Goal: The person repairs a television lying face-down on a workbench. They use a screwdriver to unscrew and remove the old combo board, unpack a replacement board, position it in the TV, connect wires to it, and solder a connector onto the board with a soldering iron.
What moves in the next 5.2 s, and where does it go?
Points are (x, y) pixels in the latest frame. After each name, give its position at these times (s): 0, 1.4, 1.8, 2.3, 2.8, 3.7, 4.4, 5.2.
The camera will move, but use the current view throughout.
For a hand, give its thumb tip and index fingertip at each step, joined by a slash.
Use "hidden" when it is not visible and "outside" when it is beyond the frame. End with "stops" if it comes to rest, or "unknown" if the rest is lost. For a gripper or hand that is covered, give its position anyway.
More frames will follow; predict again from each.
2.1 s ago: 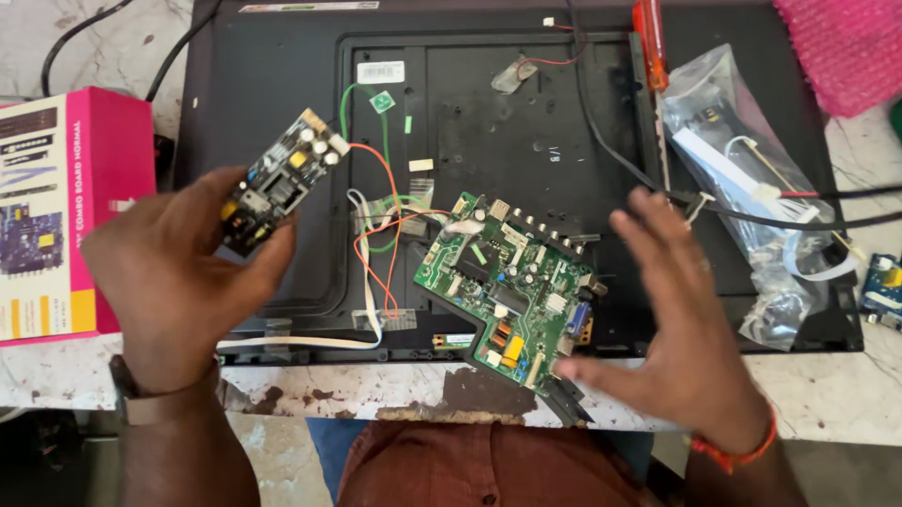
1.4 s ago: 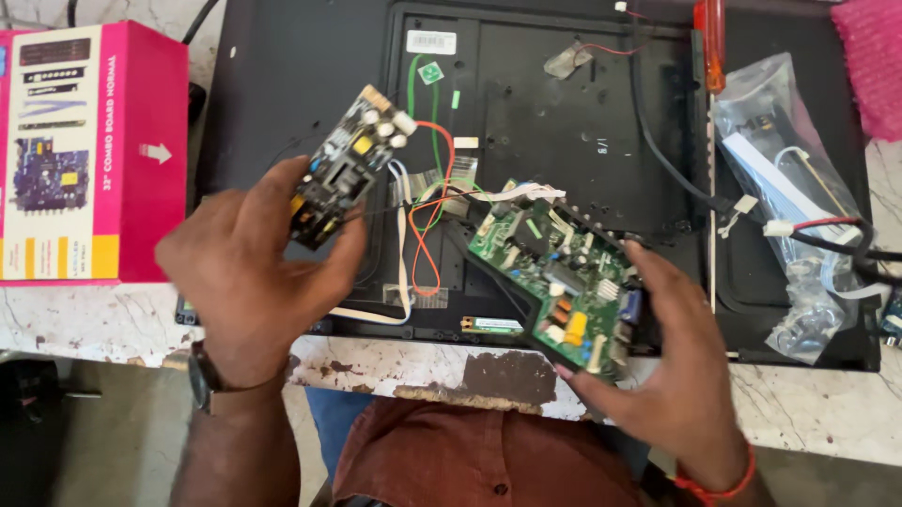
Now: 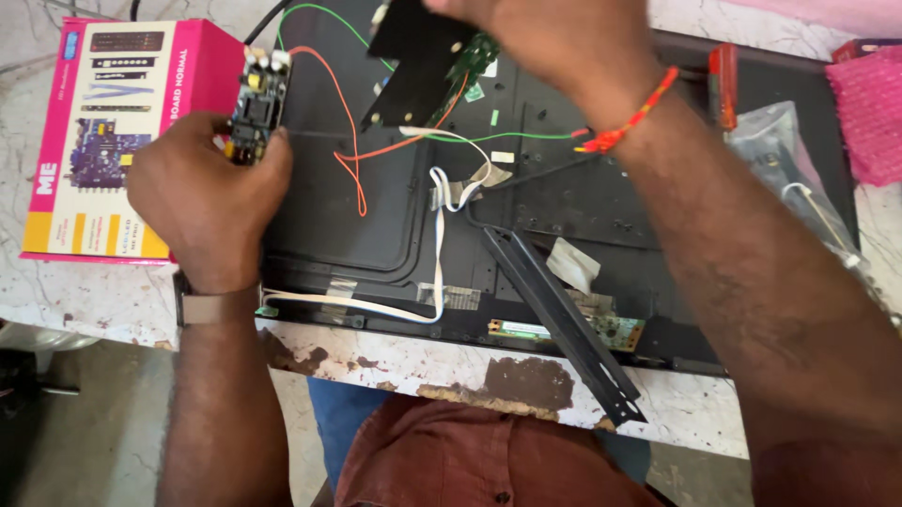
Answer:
small black power supply board: (258, 106) (244, 183) stops
green combo circuit board: (430, 59) (381, 225) stops
black power cord: hidden (517, 21) (609, 84) stops
black cable with connector and attached green wire: (564, 148) (564, 148) (576, 140) (607, 198) (600, 216) (603, 228) stops
left hand: (276, 138)/(236, 129) (225, 317)/(257, 302) (209, 317)/(225, 287) (588, 238)/(575, 176) (570, 221)/(566, 209) (581, 242)/(594, 216) (580, 238)/(588, 220) (591, 242)/(595, 227)
right hand: (424, 8)/(470, 2) (587, 134)/(580, 96) (590, 136)/(585, 121) (606, 205)/(603, 182) (608, 229)/(615, 198) (604, 233)/(622, 191) (614, 237)/(621, 200) (618, 235)/(621, 200)

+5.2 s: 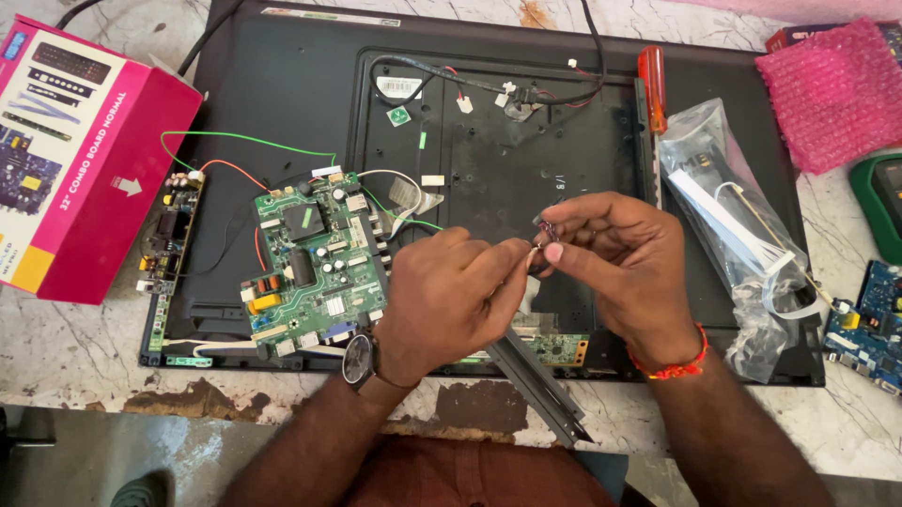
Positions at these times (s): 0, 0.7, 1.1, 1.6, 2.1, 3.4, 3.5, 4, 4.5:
black cable with connector and attached green wire: (537, 244) (536, 246) (534, 249) (560, 221) (586, 198) (576, 235) (585, 231) (602, 221) (583, 233)
left hand: (522, 262)/(523, 247) (521, 267)/(521, 254) (525, 275)/(513, 266) (470, 235)/(470, 224) (83, 267)/(93, 217) outside outside (56, 311)/(42, 302) (51, 346)/(24, 330)
right hand: (553, 250)/(552, 215) (548, 258)/(534, 236) (551, 251)/(544, 231) (580, 221)/(577, 208) (604, 191)/(604, 186) (599, 233)/(603, 226) (604, 230)/(607, 224) (615, 223)/(614, 218) (603, 232)/(610, 216)

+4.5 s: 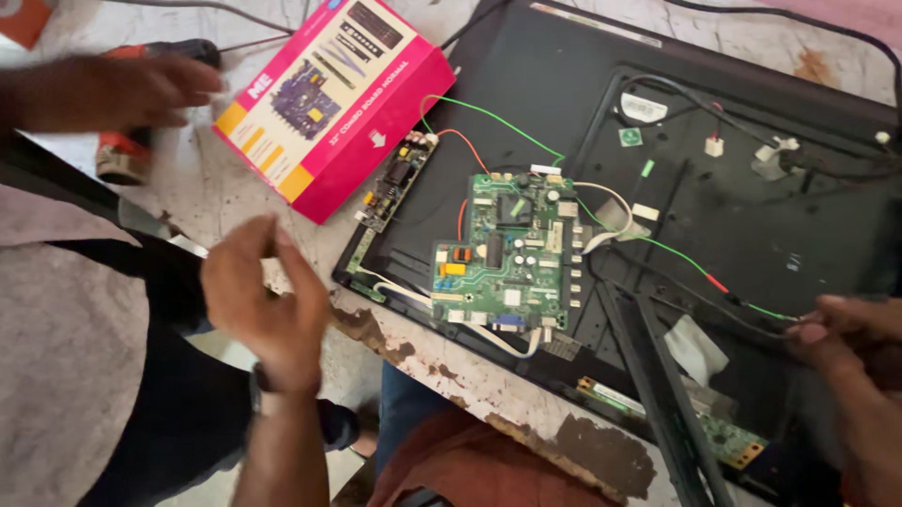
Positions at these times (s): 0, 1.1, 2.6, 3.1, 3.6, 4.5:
black cable with connector and attached green wire: (782, 325) (756, 325) (744, 331) stops
left hand: (295, 241)/(288, 223) (720, 337)/(743, 326) (723, 346)/(733, 336) (720, 346)/(731, 337) (711, 355)/(722, 341) (709, 352)/(713, 344)
right hand: (811, 334)/(829, 321) (761, 337)/(793, 282) (747, 341)/(781, 310) (746, 339)/(775, 304) (750, 333)/(789, 293) (827, 347)/(875, 330)

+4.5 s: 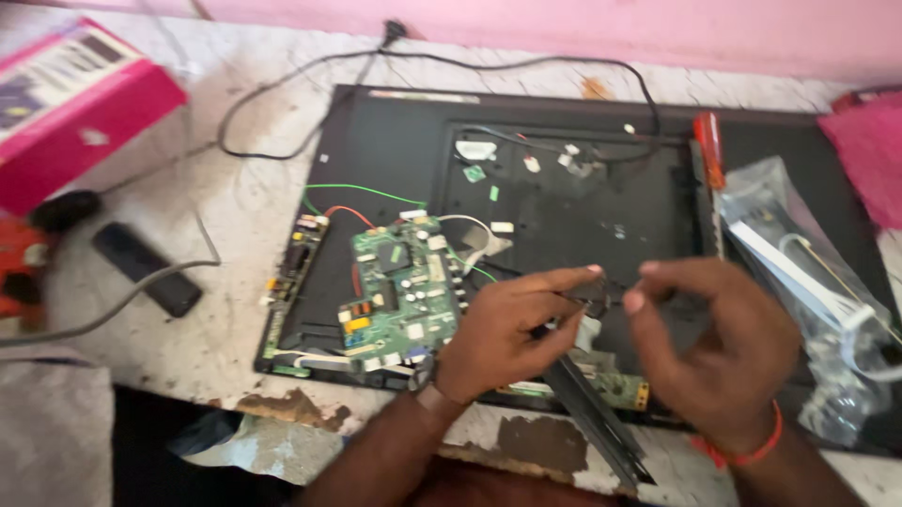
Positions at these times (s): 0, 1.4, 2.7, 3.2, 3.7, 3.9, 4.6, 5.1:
black cable with connector and attached green wire: (592, 299) (601, 302) (603, 317) stops
blue-handled soldering iron: hidden (887, 350) outside (755, 482) (748, 467) (738, 452) (732, 449) (722, 440)
left hand: (575, 326)/(577, 318) (573, 322)/(571, 318) (579, 337)/(570, 333) (580, 336)/(571, 333) (580, 336)/(573, 334) (579, 339)/(577, 335) (581, 338)/(571, 338) (577, 337)/(566, 335)
right hand: (638, 292)/(655, 269) (728, 336)/(832, 337) outside outside/(776, 477) outside/(774, 469) (766, 484)/(764, 445) (772, 478)/(771, 444) (755, 463)/(755, 429)

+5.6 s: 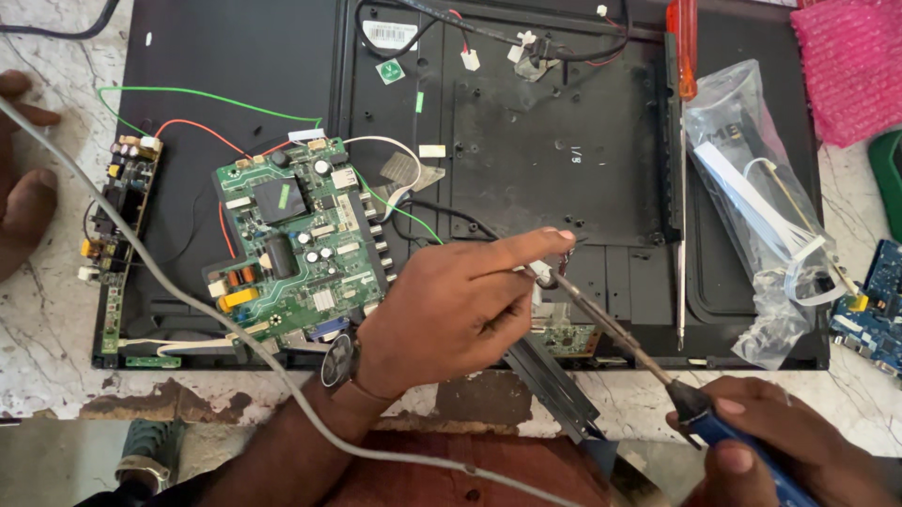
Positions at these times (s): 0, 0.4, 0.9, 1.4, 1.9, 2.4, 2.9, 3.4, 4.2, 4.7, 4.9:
black cable with connector and attached green wire: (552, 273) (551, 275) (548, 273) (554, 250) (559, 253) (557, 255) (557, 257) (557, 264) (548, 260) stops
blue-handled soldering iron: (691, 404) (674, 402) (660, 404) (694, 400) (719, 434) (710, 424) (683, 427) (674, 424) (649, 404) (639, 402) (637, 401)
left hand: (527, 302)/(516, 300) (526, 301)/(512, 304) (528, 304)/(512, 305) (533, 281)/(528, 269) (535, 276)/(533, 265) (535, 277)/(536, 264) (535, 280)/(536, 267) (533, 281)/(539, 265) (528, 284)/(527, 270) (525, 293)/(530, 270) (526, 291)/(525, 271)
right hand: (728, 432)/(722, 395) (709, 431)/(711, 396) (690, 434)/(698, 405) (751, 455)/(744, 412) (763, 440)/(709, 433) (756, 429)/(709, 422) (717, 419)/(693, 432) (705, 461)/(702, 419) (677, 435)/(684, 409) (663, 429)/(674, 404) (661, 427)/(670, 401)

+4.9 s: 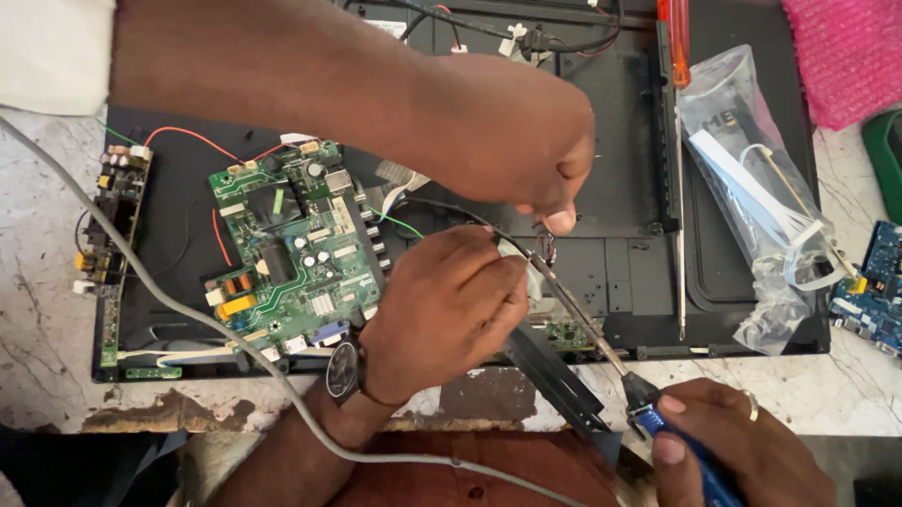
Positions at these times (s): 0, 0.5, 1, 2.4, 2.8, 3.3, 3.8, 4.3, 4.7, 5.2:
blue-handled soldering iron: (640, 393) (637, 391) (637, 387) (652, 381) (653, 374) (654, 381) (647, 380) (642, 377) (639, 371) (646, 374)
left hand: (525, 288)/(524, 268) (525, 288)/(524, 268) (520, 285)/(521, 265) (517, 284)/(521, 262) (516, 278)/(519, 258) (514, 275)/(517, 258) (522, 282)/(527, 262) (515, 275)/(518, 260) stops
right hand: (665, 418)/(674, 392) (662, 417)/(670, 395) (666, 412)/(673, 389) (692, 407)/(689, 380) (694, 404)/(694, 379) (694, 411)/(692, 380) (683, 417)/(691, 388) (672, 411)/(677, 378) (678, 398)/(685, 372) (686, 399)/(686, 369)

